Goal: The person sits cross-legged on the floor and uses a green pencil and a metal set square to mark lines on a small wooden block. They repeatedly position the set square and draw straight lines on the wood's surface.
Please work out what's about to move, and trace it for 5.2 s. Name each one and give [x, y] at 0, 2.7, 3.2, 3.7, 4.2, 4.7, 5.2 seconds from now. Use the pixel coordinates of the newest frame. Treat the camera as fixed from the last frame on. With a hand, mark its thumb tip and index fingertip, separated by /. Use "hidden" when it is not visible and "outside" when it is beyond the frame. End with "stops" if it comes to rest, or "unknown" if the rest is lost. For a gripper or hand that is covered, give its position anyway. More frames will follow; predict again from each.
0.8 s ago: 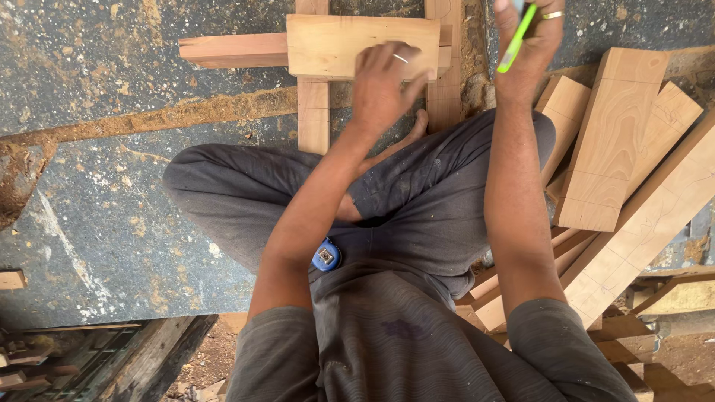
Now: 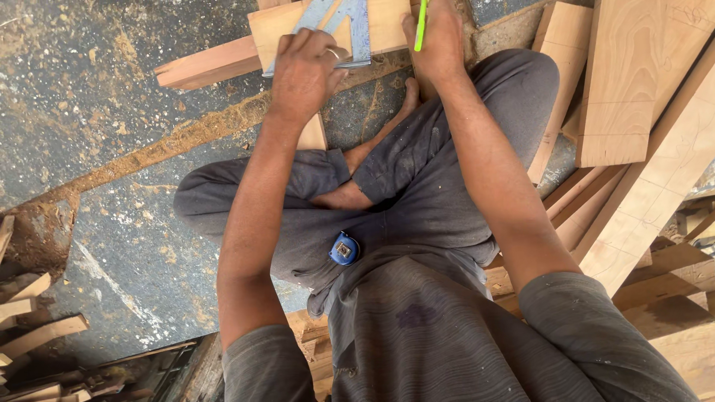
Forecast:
green pencil: [421, 22] hidden [399, 54] [452, 25] [382, 55] stops
metal set square: [333, 28] [334, 54] [333, 57] [307, 65] [325, 42] [320, 36] [323, 33]
left hand: [341, 77]/[334, 63] [321, 80]/[308, 50] [320, 79]/[306, 50] [300, 67]/[313, 82] [347, 65]/[371, 74] [335, 61]/[358, 71] [336, 61]/[360, 64]

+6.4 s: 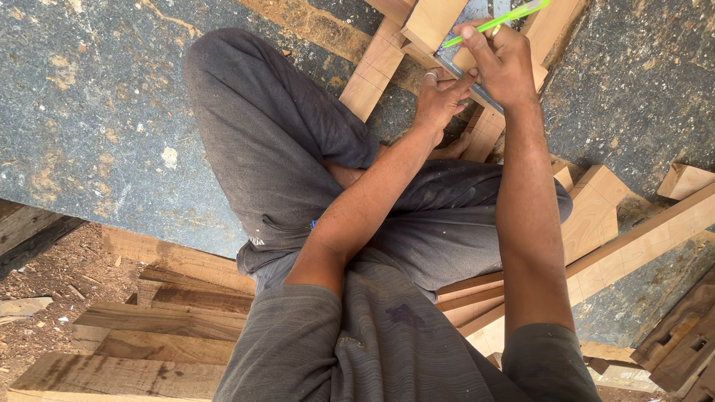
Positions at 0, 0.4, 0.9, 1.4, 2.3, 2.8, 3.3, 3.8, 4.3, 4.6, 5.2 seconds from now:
green pencil: [497, 22] [479, 15] [477, 15] [492, 26] [520, 44] [483, 19] [504, 53] [524, 85] [501, 92] [497, 92] [495, 91]
metal set square: [469, 58] [466, 58] [468, 60] [474, 56] [477, 45] [474, 42] [477, 53] [484, 40] [472, 35] [468, 32] [468, 30]
left hand: [475, 73]/[452, 73] [476, 71]/[456, 73] [476, 71]/[457, 73] [473, 73]/[456, 75] [477, 73]/[459, 76] [477, 72]/[459, 74] [477, 71]/[458, 75] [478, 71]/[458, 73] [469, 64]/[450, 67] [465, 61]/[449, 67] [460, 57]/[448, 65]

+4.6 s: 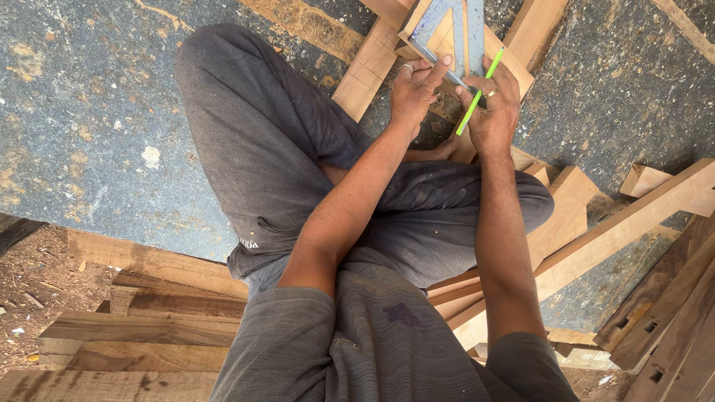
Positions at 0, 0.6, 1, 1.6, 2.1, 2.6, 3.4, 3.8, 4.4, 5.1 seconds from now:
green pencil: [479, 93] [477, 92] [503, 64] outside outside [464, 31] [495, 74] [534, 99] [621, 187] [586, 218]
metal set square: [451, 32] [452, 30] [449, 32] [443, 39] [442, 38] [445, 33] outside outside outside outside
pale wooden block: [463, 51] [463, 51] [463, 51] [463, 51] [463, 51] [463, 51] [480, 54] [564, 88] [686, 174] [635, 233]
left hand: [448, 61]/[432, 66] [444, 57]/[431, 64] [446, 55]/[432, 65] [445, 53]/[431, 62] [445, 55]/[431, 64] [440, 55]/[428, 64] [335, 23]/[343, 34] [289, 14]/[298, 28] [271, 9]/[279, 27] outside/[281, 23]
right hand: [457, 92]/[468, 82] [454, 90]/[466, 79] [485, 49]/[477, 38] [418, 7]/[423, 3] [418, 5]/[428, 4] outside [462, 99]/[495, 66] [501, 111]/[529, 94] [633, 169]/[615, 137] [581, 206]/[599, 218]

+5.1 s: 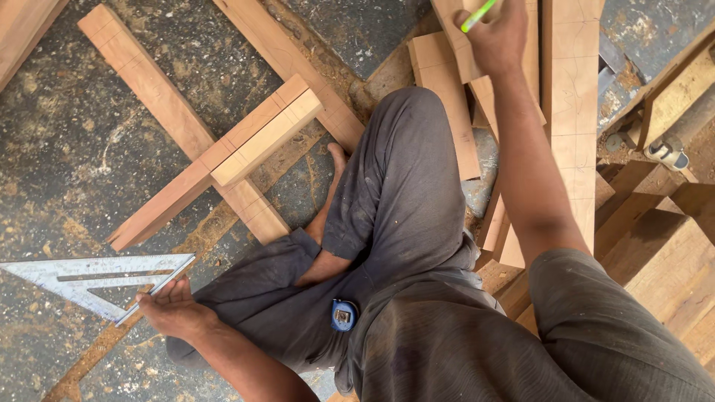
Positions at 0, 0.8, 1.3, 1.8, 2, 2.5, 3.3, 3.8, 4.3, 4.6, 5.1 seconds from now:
green pencil: [479, 13] [336, 100] [256, 149] [263, 161] [261, 164] [311, 102] [304, 106] [316, 117] [260, 83] [250, 93] [259, 51]
metal set square: [103, 281] [100, 278] [106, 255] [106, 249] [108, 247] [121, 250] [115, 244] [146, 216] [179, 223] [182, 227] [206, 177]
pale wooden block: [469, 39] [506, 79] [537, 113] stops
pale wooden block: [267, 138] [267, 138] [260, 130] [278, 139] [270, 151] [254, 92] [252, 97] [229, 104] stops
left hand: [136, 302]/[163, 286] [144, 284]/[156, 274] [137, 275]/[154, 263] [138, 271]/[155, 257] [136, 271]/[153, 257] [132, 272]/[146, 267] [133, 269]/[149, 263] [161, 249]/[175, 238] [194, 256]/[207, 244] [199, 262]/[211, 251] [219, 214]/[234, 203]

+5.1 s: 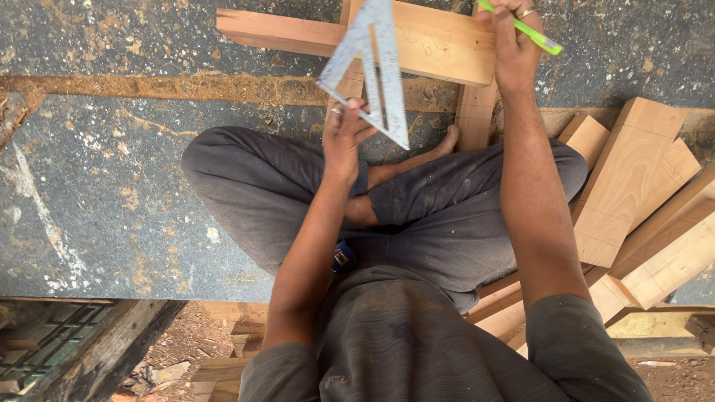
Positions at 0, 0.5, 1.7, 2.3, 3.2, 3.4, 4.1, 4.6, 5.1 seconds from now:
green pencil: [521, 27] [467, 33] [467, 36] [469, 36] [470, 35] [469, 35] [471, 36] [459, 27] [387, 35]
metal set square: [371, 69] [414, 40] [415, 38] [417, 39] [418, 38] [419, 38] [418, 39] [422, 39] [422, 57]
left hand: [351, 105]/[363, 108] [419, 70]/[423, 85] [407, 61]/[414, 72] [407, 61]/[414, 73] [408, 60]/[415, 72] [409, 61]/[415, 71] [409, 60]/[415, 72] [409, 60]/[398, 66] [409, 60]/[400, 63]
right hand: [500, 8]/[489, 8] [443, 35]/[450, 15] [439, 40]/[441, 23] [440, 41]/[443, 22] [439, 42]/[444, 21] [438, 42]/[444, 21] [440, 43]/[447, 20] [437, 27]/[424, 17] [376, 46]/[385, 39]

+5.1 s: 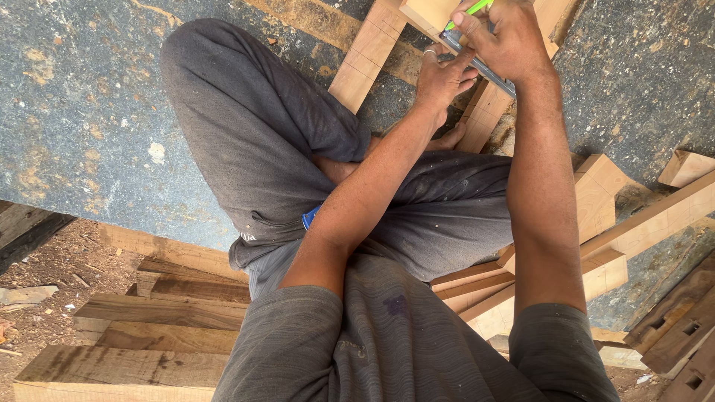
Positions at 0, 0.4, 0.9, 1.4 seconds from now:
green pencil: [471, 11] [468, 7] [463, 0] [486, 24]
metal set square: [478, 50] [480, 51] [488, 45] [488, 5]
right hand: [458, 17]/[463, 15] [462, 19]/[472, 11] outside [465, 25]/[462, 23]

